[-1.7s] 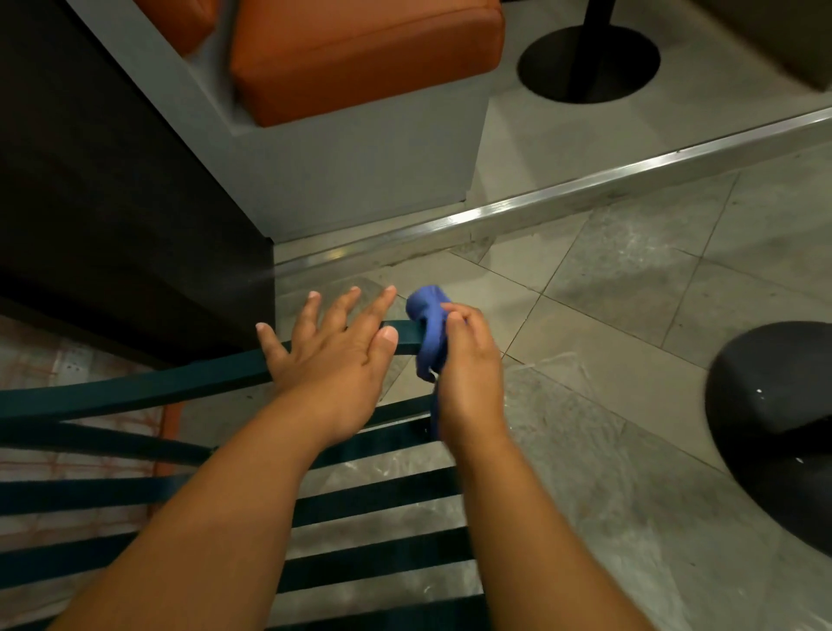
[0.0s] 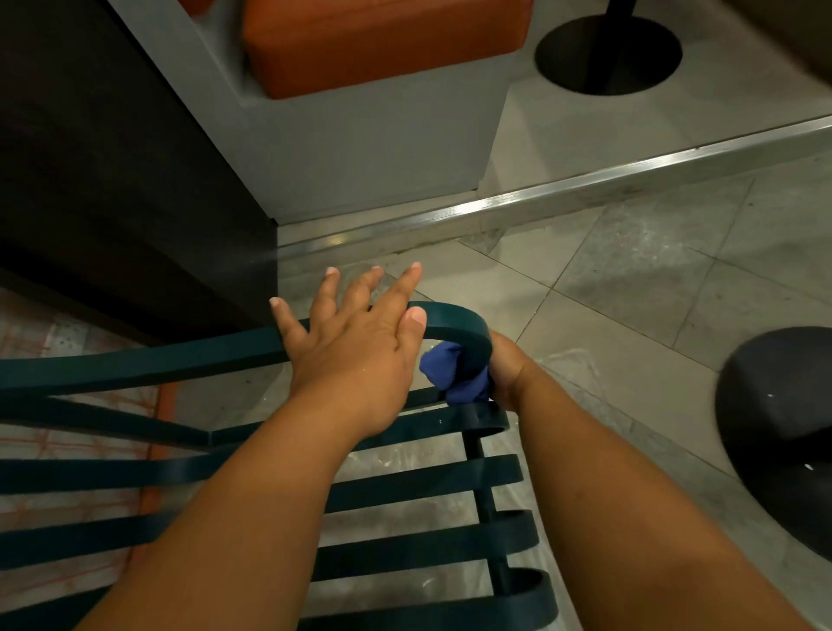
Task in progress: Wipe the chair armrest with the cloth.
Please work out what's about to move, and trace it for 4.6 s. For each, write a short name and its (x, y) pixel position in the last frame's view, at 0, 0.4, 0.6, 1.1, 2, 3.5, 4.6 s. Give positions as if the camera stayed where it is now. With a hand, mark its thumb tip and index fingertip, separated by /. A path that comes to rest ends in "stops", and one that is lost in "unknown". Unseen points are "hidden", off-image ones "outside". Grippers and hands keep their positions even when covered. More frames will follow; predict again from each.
blue cloth: (454, 373) (464, 402) (462, 379) (465, 298) (171, 354) hidden hidden
left hand: (412, 298)/(415, 252) (415, 300)/(417, 252) (413, 300)/(415, 249) (410, 300)/(402, 237) outside unknown
right hand: (463, 332)/(458, 354) (445, 380)/(446, 385) (456, 370)/(452, 372) (422, 321)/(431, 276) (73, 408)/(58, 325) unknown

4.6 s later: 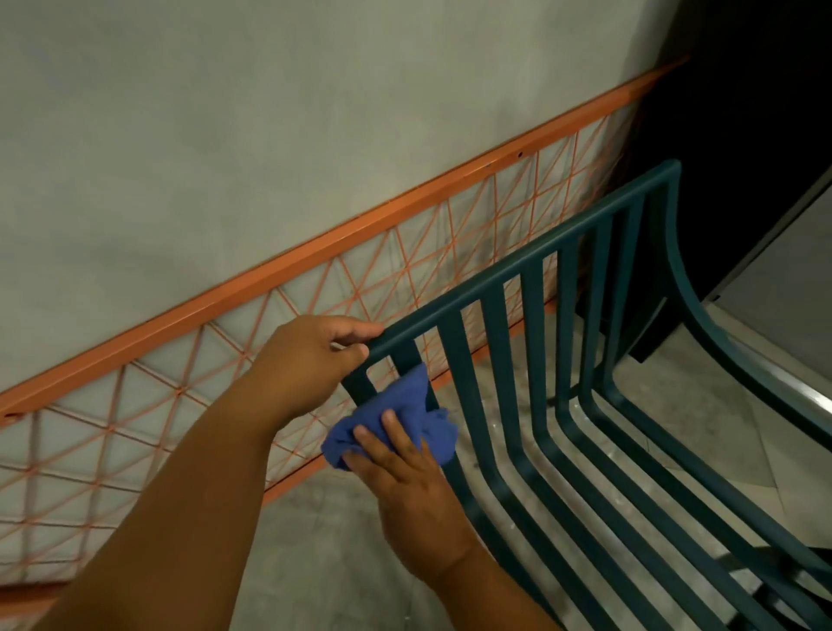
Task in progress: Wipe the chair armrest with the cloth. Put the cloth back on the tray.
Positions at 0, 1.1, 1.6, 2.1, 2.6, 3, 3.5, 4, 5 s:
blue cloth: (391, 423) outside outside outside outside outside outside outside hidden
left hand: (370, 344)/(389, 325) (415, 433)/(429, 386) (521, 607)/(559, 561) outside outside outside outside outside unknown
right hand: (382, 473)/(348, 437) outside/(486, 595) outside/(499, 593) outside outside outside outside outside unknown

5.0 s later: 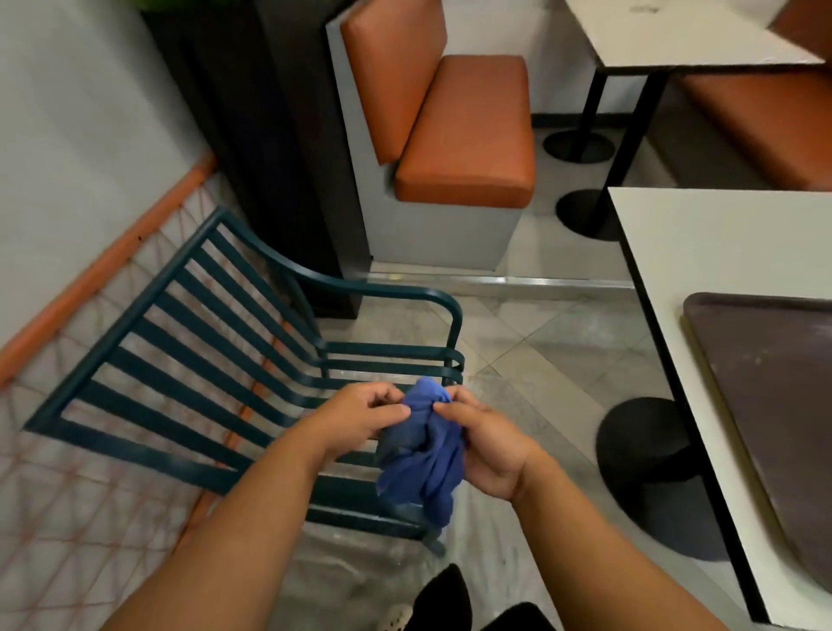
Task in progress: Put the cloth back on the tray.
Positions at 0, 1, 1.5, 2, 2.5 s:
blue cloth: (421, 451) (483, 346) (743, 313) outside outside
left hand: (408, 409)/(415, 414) (470, 296)/(481, 285) (678, 268)/(675, 268) outside outside
right hand: (431, 411)/(427, 404) (531, 336)/(503, 300) (812, 285)/(772, 284) outside outside

